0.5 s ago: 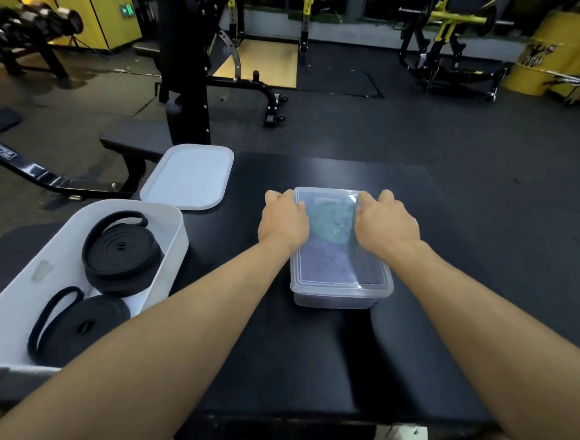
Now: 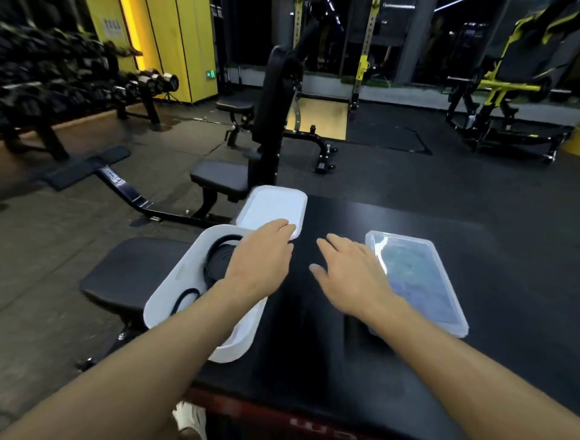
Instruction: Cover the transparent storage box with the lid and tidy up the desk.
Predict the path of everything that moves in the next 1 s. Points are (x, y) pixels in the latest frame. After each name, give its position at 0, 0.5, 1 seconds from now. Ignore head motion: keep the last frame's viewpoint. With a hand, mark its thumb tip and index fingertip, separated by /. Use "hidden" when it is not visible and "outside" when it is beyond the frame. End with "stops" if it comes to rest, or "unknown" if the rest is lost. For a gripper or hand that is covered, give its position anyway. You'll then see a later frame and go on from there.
white plastic bin with black resistance bands: (210, 289) (222, 292) (272, 287)
left hand: (290, 240)/(292, 223) (176, 287)/(186, 253) (241, 288)/(232, 245)
right hand: (313, 263)/(321, 242) (256, 290)/(269, 278) (313, 282)/(326, 255)

